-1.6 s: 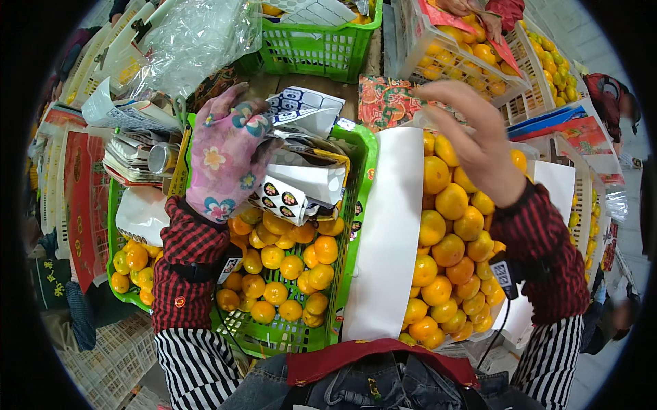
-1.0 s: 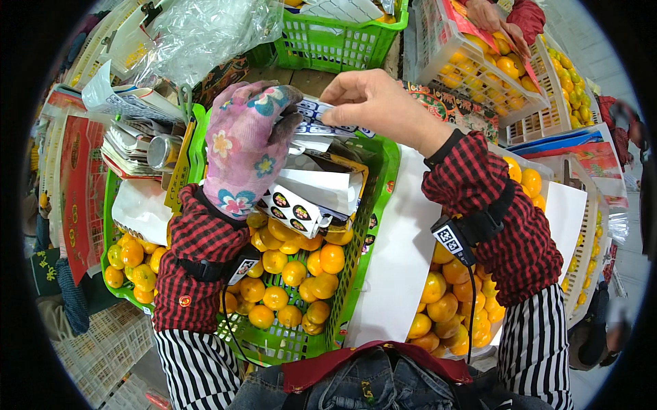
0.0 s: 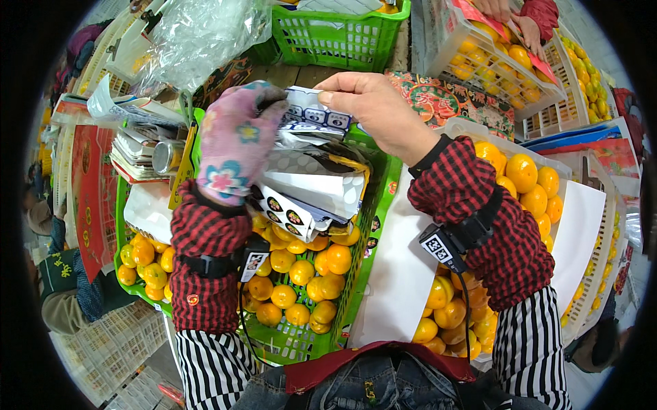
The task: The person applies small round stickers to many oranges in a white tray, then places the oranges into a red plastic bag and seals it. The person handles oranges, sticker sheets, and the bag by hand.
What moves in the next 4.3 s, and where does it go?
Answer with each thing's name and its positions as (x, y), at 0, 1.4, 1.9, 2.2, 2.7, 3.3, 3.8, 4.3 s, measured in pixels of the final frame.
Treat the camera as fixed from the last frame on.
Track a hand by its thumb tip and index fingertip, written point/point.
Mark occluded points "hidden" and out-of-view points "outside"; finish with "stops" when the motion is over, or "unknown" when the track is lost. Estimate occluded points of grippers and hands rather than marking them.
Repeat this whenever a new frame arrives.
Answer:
white sheet of black teardrop stickers: (306, 203) hidden hidden hidden (280, 196) (416, 273) (380, 356) (446, 365)
blue and white label sheet: (313, 113) hidden hidden hidden (285, 112) hidden hidden hidden
left hand: (279, 106)/(277, 98) (493, 140)/(507, 134) (478, 133)/(480, 127) (499, 131)/(512, 120) (205, 254)/(201, 241) (267, 341)/(191, 241) (341, 354)/(312, 323) (418, 376)/(415, 355)
right hand: (318, 99)/(309, 98) (298, 105)/(294, 105) (296, 121)/(291, 116) (322, 131)/(319, 125) (337, 181)/(354, 157) (537, 255)/(522, 223) (440, 365)/(455, 320) (487, 362)/(489, 347)

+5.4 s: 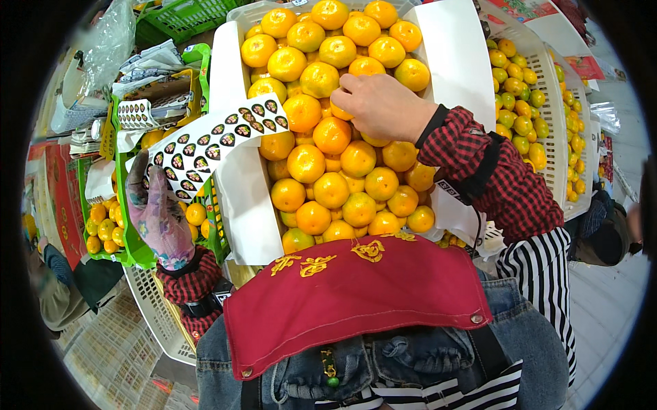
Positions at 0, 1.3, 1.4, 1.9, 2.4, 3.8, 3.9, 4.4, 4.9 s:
white sheet of black teardrop stickers: (214, 143) (293, 115) (307, 131) (356, 174) (356, 186) (398, 147) (398, 147) (398, 152) (397, 174)
left hand: (155, 173)/(144, 154) (207, 154)/(189, 123) (242, 163)/(223, 129) (292, 193)/(276, 161) (290, 186)/(282, 179) (291, 168)/(301, 143) (287, 160)/(290, 128) (331, 165)/(334, 149) (336, 166)/(352, 141)
right hand: (354, 110)/(346, 102) (399, 88)/(360, 81) (452, 96)/(388, 86) (418, 190)/(415, 150) (429, 180)/(429, 169) (474, 161)/(479, 152) (473, 164)/(478, 154) (449, 167)/(451, 152) (448, 176)/(448, 167)

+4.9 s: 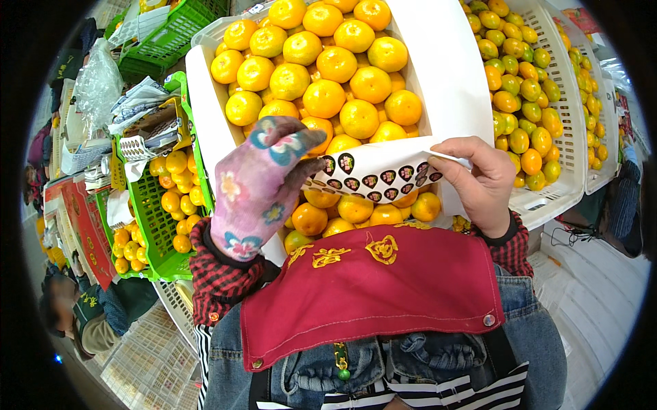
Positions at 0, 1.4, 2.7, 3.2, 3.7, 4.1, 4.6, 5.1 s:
white sheet of black teardrop stickers: (375, 169) (362, 165) (382, 170) (388, 151) (368, 160) (359, 153) (358, 158) (359, 145)
left hand: (310, 170)/(317, 143) (270, 121)/(261, 116) (350, 170)/(348, 158) (299, 95)/(278, 61) (296, 166)/(249, 105) (300, 163)/(286, 128) (283, 164)/(266, 122) (236, 109)/(232, 108)
right hand: (438, 161)/(436, 152) (432, 153)/(431, 147) (432, 157)/(431, 149) (448, 144)/(450, 111) (442, 155)/(436, 135) (432, 162)/(430, 135) (438, 150)/(434, 143) (436, 146)/(433, 139)

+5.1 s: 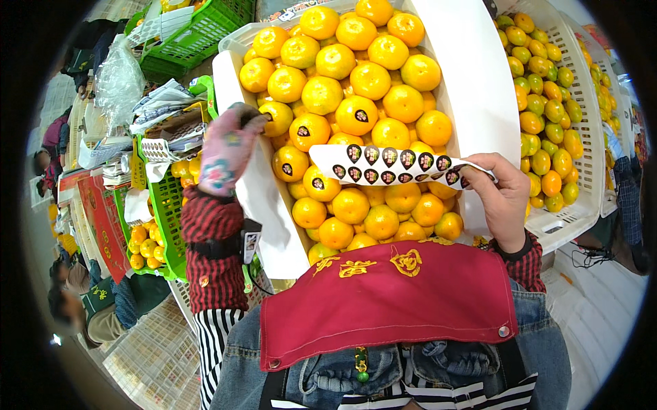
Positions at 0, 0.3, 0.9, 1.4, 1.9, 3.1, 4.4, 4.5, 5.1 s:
white sheet of black teardrop stickers: (390, 165) (385, 178) (410, 166) (398, 162) (405, 150) (428, 160) (425, 146) (425, 146) (459, 162)
left hand: (266, 119)/(261, 117) (273, 93)/(264, 78) (356, 167)/(360, 150) (298, 86)/(287, 65) (336, 55)/(339, 26) (387, 95)/(396, 75) (384, 48)/(381, 31) (380, 49)/(379, 30) (453, 155)/(473, 140)
right hand: (465, 171)/(462, 163) (464, 177)/(462, 169) (472, 168)/(470, 160) (480, 165)/(478, 159) (475, 161)/(472, 153) (470, 168)/(472, 154) (469, 168)/(469, 151) (470, 167)/(469, 149) (492, 149)/(465, 130)

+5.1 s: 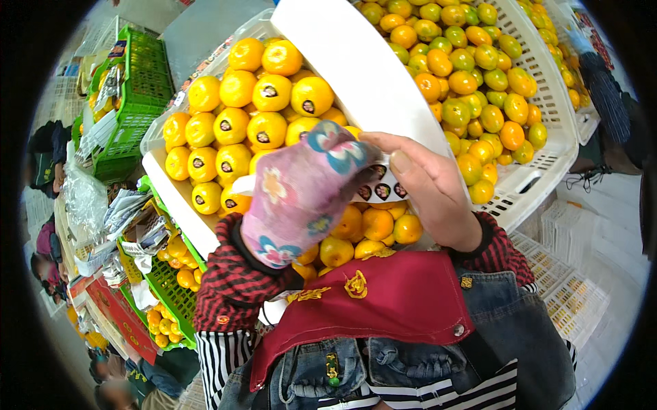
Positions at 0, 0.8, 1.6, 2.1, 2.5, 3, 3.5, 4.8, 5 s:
white sheet of black teardrop stickers: (364, 184) (334, 170) (304, 168) (340, 171) (316, 182) (300, 177) (297, 179) (305, 157) (299, 165)
left hand: (358, 179)/(370, 157) (290, 136)/(289, 124) (232, 88)/(218, 82) (329, 170)/(324, 156) (263, 143)/(261, 136) (169, 159)/(170, 157) (181, 136)/(167, 138) (280, 181)/(274, 176) (159, 169)/(159, 168)
right hand: (395, 156)/(365, 143) (358, 177)/(346, 149) (364, 170)/(360, 161) (357, 177)/(356, 167) (365, 170)/(365, 164) (366, 179)/(360, 174) (368, 187)/(356, 179) (373, 168)/(353, 149) (370, 171)/(349, 151)

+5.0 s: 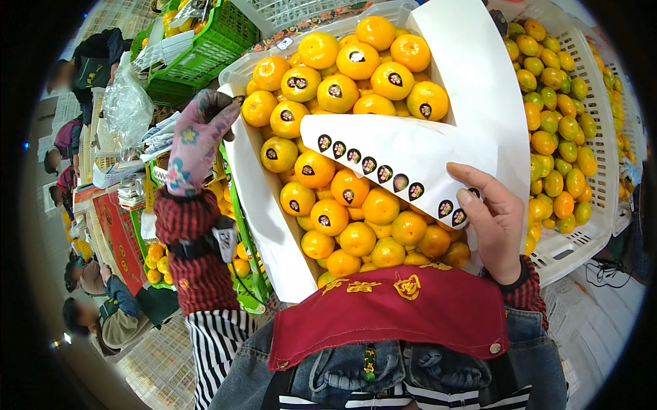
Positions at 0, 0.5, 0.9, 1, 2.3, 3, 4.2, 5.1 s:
white sheet of black teardrop stickers: (400, 161) (397, 161) (394, 162) (396, 161) (425, 171) (421, 165) (453, 166) (432, 163)
left hand: (240, 105)/(239, 104) (250, 107)/(242, 102) (239, 90)/(216, 86) (231, 72)/(214, 70) (342, 178)/(349, 139) (263, 67)/(260, 69) (398, 182)/(426, 160) (370, 17)/(365, 22)
right hand: (465, 194)/(453, 168) (461, 196)/(452, 171) (459, 196)/(448, 173) (458, 195)/(450, 172) (500, 186)/(497, 179) (503, 181)/(503, 175) (499, 184)/(496, 176) (498, 184)/(498, 177)

